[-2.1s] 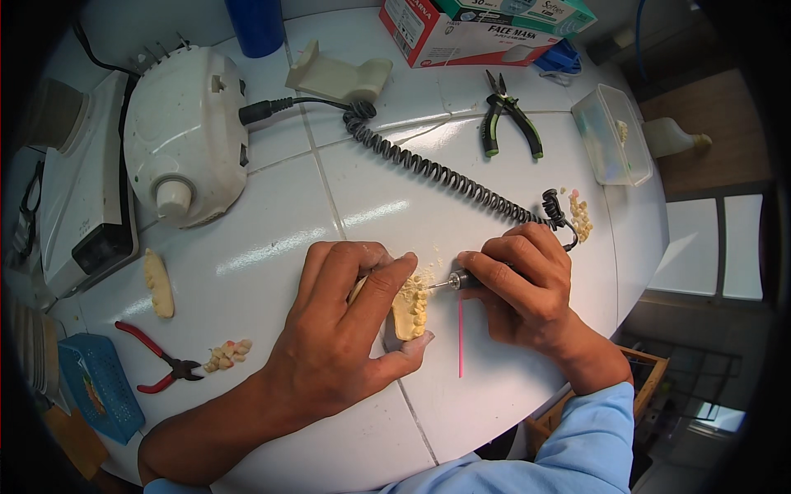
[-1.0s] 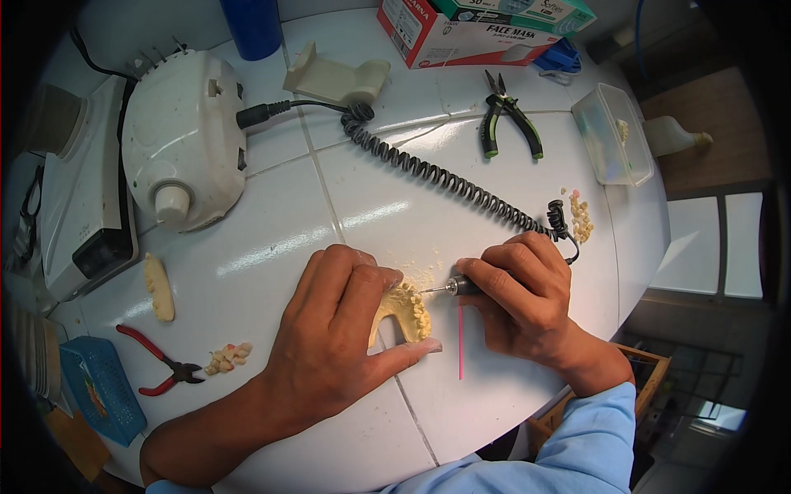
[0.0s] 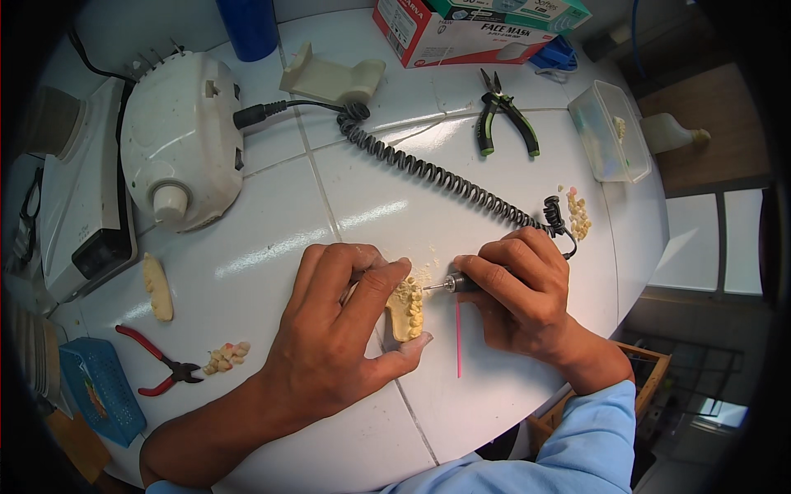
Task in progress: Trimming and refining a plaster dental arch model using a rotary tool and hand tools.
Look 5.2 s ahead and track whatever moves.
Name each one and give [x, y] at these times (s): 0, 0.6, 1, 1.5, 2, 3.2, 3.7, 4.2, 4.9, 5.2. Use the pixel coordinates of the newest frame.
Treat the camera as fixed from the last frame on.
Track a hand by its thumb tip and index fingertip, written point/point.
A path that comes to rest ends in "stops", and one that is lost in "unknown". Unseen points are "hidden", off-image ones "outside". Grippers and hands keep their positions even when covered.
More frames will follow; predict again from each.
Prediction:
yellow plaster dental arch model: [404, 304] [406, 304] [406, 307] [401, 311] [380, 284] [382, 302] [382, 303] [388, 299] [381, 309] [381, 309]
rotary tool handpiece with coiled cord: [462, 282] [464, 282] [464, 280] [480, 259] [479, 254] [476, 253] [475, 254] [475, 268] [448, 290] [447, 290]
left hand: [403, 341]/[404, 269] [406, 342]/[403, 270] [409, 346]/[401, 275] [405, 353]/[401, 275] [388, 325]/[377, 251] [399, 340]/[394, 244] [396, 339]/[393, 274] [402, 343]/[389, 270] [406, 348]/[383, 281] [407, 349]/[382, 284]
right hand: [464, 292]/[462, 262] [464, 293]/[465, 262] [463, 291]/[463, 259] [474, 271]/[482, 239] [471, 266]/[481, 242] [470, 269]/[484, 247] [470, 270]/[481, 246] [467, 284]/[483, 258] [448, 306]/[453, 269] [448, 304]/[451, 268]

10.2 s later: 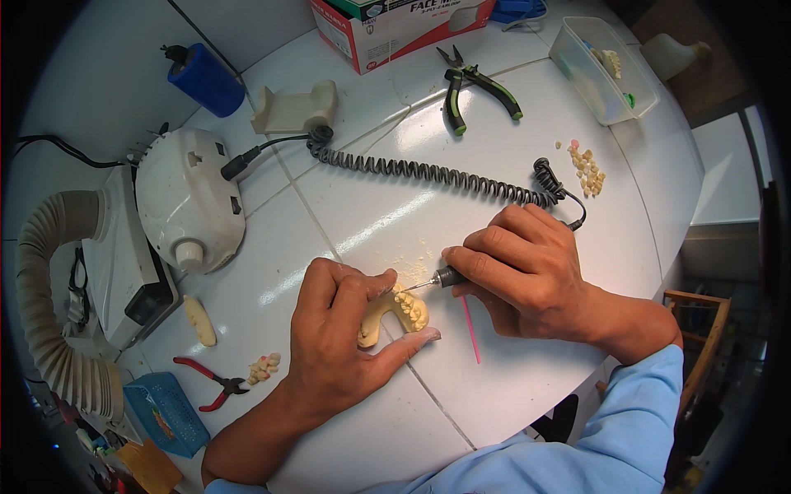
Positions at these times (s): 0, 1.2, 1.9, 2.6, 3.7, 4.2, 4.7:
yellow plaster dental arch model: [394, 306] [397, 306] [400, 307] [401, 304] [365, 285] [386, 289] [391, 294]
rotary tool handpiece with coiled cord: [454, 275] [455, 276] [453, 276] [468, 256] [472, 209] stops
left hand: [425, 338]/[389, 278] [423, 338]/[391, 278] [419, 336]/[399, 274] [407, 332]/[396, 270] [392, 313]/[356, 253] [401, 321]/[376, 231] [405, 328]/[387, 232]
right hand: [465, 288]/[453, 255] [464, 286]/[454, 254] [464, 287]/[453, 255] [471, 272]/[472, 242] [470, 225]/[478, 207] stops

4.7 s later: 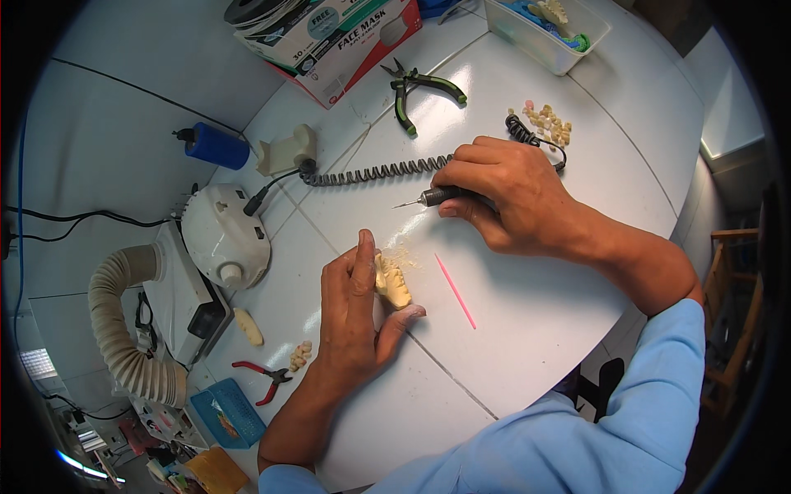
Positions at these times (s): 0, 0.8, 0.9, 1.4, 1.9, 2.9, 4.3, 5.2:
yellow plaster dental arch model: [389, 279] [388, 283] [388, 283] [390, 285] [390, 286] [393, 290] [402, 288] [406, 288]
rotary tool handpiece with coiled cord: [442, 194] [445, 247] [445, 246] [445, 251] [445, 252] [448, 253] [454, 255] [457, 254]
left hand: [415, 309]/[366, 229] [425, 314]/[376, 257] [425, 315]/[376, 258] [428, 317]/[377, 260] [429, 316]/[376, 264] [431, 317]/[374, 263] [418, 312]/[385, 255] [420, 314]/[394, 252]
right hand: [445, 210]/[447, 190] [459, 252]/[455, 240] [462, 250]/[453, 239] [469, 252]/[451, 239] [463, 254]/[450, 242] [464, 255]/[447, 242] [465, 263]/[453, 242] [465, 262]/[454, 239]

